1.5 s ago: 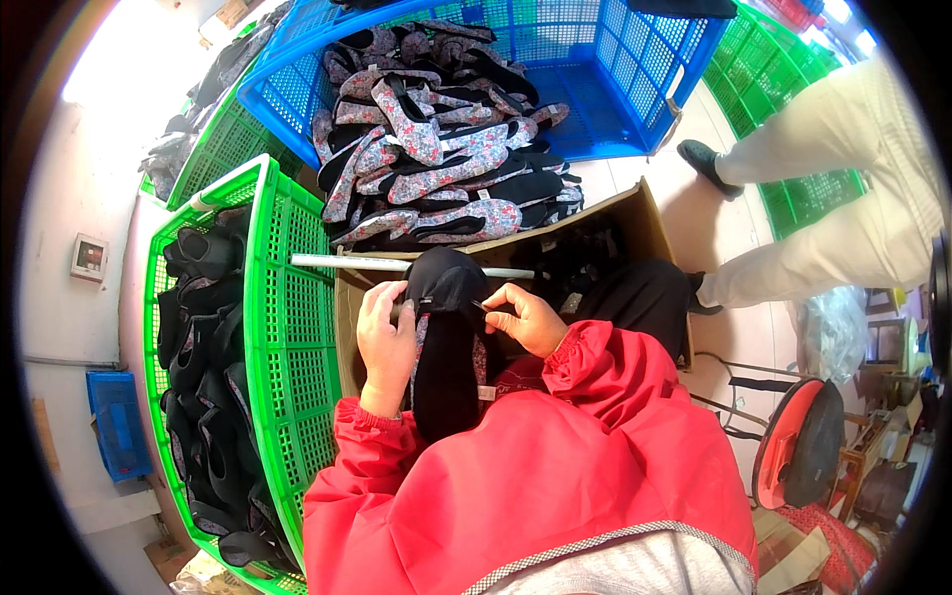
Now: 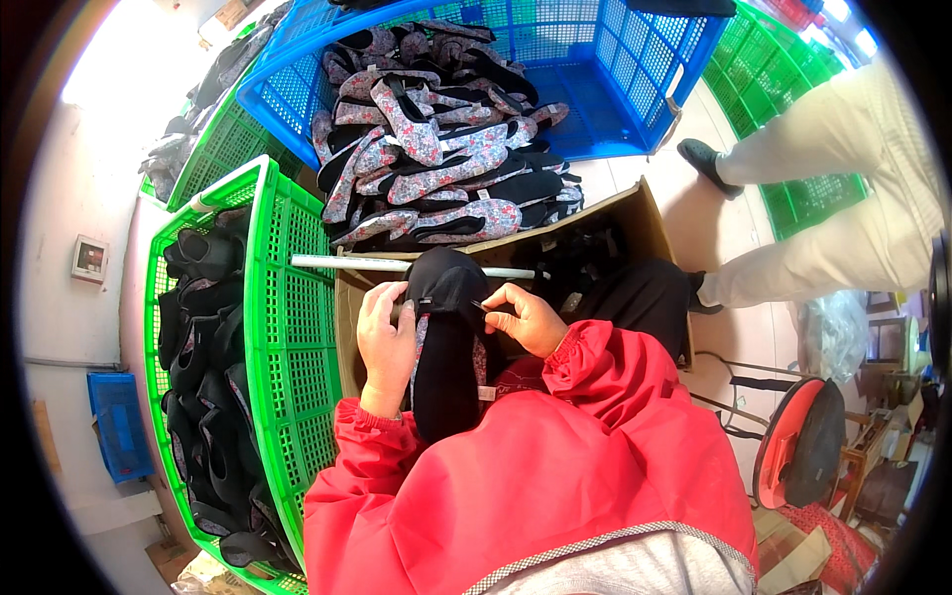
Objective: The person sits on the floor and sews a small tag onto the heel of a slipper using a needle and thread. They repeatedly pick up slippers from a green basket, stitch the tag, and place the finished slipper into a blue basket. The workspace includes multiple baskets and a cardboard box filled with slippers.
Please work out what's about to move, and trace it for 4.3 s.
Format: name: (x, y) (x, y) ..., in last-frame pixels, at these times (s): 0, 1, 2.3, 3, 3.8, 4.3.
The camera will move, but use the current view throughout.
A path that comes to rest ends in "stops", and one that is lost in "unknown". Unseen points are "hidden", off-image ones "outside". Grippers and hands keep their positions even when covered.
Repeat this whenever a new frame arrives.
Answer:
black slipper with floral trim: (446, 364) (446, 365) (447, 368) (466, 374) (453, 353) (453, 351)

